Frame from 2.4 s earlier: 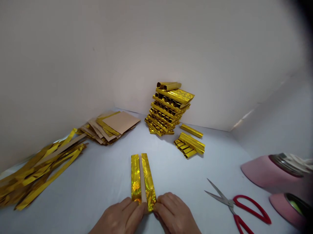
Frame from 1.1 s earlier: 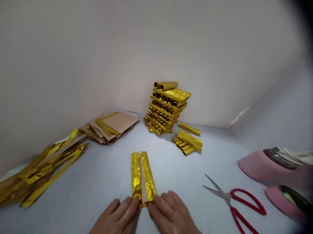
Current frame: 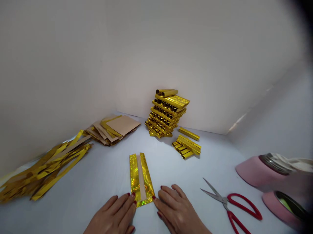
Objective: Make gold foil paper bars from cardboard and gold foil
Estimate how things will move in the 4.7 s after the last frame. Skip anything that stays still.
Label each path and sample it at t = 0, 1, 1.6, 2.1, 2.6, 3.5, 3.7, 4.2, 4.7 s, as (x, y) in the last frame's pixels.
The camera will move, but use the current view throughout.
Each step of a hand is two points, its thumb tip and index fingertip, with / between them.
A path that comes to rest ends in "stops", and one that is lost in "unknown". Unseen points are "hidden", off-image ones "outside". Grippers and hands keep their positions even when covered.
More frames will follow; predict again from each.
folded gold foil paper sheet: (141, 179) (156, 192) (153, 193) (152, 190) (152, 193) (152, 193) (153, 193) (153, 190) (152, 189)
left hand: (134, 219)/(137, 205) (144, 193)/(148, 179) (148, 184)/(151, 172) (148, 197)/(151, 171) (147, 209)/(152, 174) (155, 222)/(151, 223) (153, 224)/(154, 227) (149, 222)/(154, 224) (146, 215)/(150, 223)
right hand: (160, 205)/(153, 201) (171, 198)/(163, 195) (170, 186)/(165, 189) (157, 187)/(152, 166) (162, 203)/(152, 183) (166, 220)/(160, 210) (165, 220)/(160, 217) (169, 218)/(159, 217) (167, 211)/(160, 217)

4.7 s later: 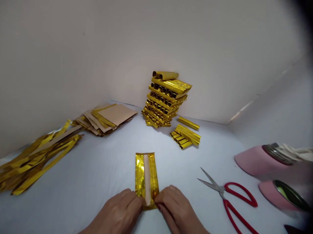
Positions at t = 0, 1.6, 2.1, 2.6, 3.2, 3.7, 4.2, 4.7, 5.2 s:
folded gold foil paper sheet: (147, 181) (148, 181) (148, 180) (146, 183) (147, 184) (149, 187) (147, 194) (148, 195) (148, 198)
right hand: (161, 202)/(154, 208) (163, 213)/(157, 206) (160, 216)/(155, 205) (161, 205)/(158, 204) (162, 207)/(159, 204) (167, 203)/(165, 190) (174, 195)/(166, 187) (173, 197)/(169, 190) (171, 203)/(166, 189)

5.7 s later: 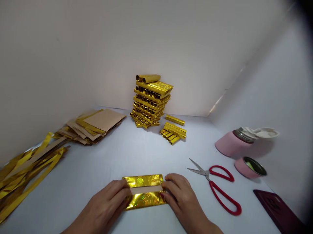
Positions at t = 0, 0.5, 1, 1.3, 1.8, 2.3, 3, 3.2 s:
left hand: (127, 200)/(134, 200) (124, 212)/(134, 203) (124, 213)/(134, 202) (125, 209)/(139, 200) (120, 206)/(136, 202) (124, 203)/(129, 205) (121, 200)/(124, 204) (122, 199)/(124, 201)
right hand: (165, 189)/(161, 187) (166, 200)/(161, 194) (166, 200)/(158, 199) (167, 201)/(157, 199) (168, 196)/(165, 198) (168, 195)/(166, 202) (168, 191)/(167, 198) (168, 190)/(167, 196)

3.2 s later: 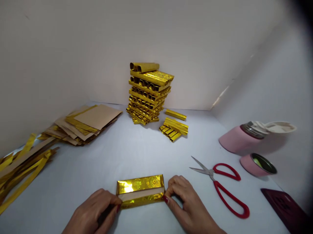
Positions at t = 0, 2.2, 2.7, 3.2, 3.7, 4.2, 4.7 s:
right hand: (169, 194)/(168, 201) (153, 226)/(150, 200) (159, 233)/(154, 208) (174, 210)/(160, 206) (168, 200)/(158, 207) (168, 199)/(156, 195) (166, 187)/(158, 190)

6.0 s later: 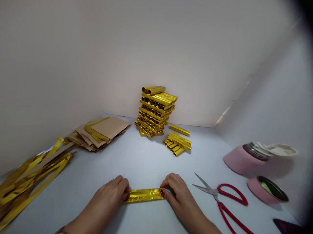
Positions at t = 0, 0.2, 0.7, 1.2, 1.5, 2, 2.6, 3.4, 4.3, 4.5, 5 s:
folded gold foil paper sheet: (145, 195) (145, 196) (143, 201) (145, 191) (144, 198) (144, 196) (144, 195) (145, 196) (141, 195) (142, 196) (143, 197)
left hand: (124, 192)/(127, 196) (124, 191)/(129, 196) (124, 196)/(128, 203) (122, 193)/(129, 196) (124, 207)/(129, 210) (132, 216)/(135, 205) (137, 217)/(141, 197) (140, 231)/(140, 200) (123, 209)/(130, 195) (128, 202)/(137, 195) (132, 193)/(136, 198)
right hand: (165, 189)/(162, 192) (165, 190)/(161, 192) (165, 194)/(164, 202) (167, 194)/(161, 199) (166, 204)/(158, 206) (174, 208)/(161, 201) (171, 206)/(162, 199) (169, 211)/(165, 186) (150, 229)/(145, 200) (153, 214)/(144, 200) (157, 197)/(153, 203)

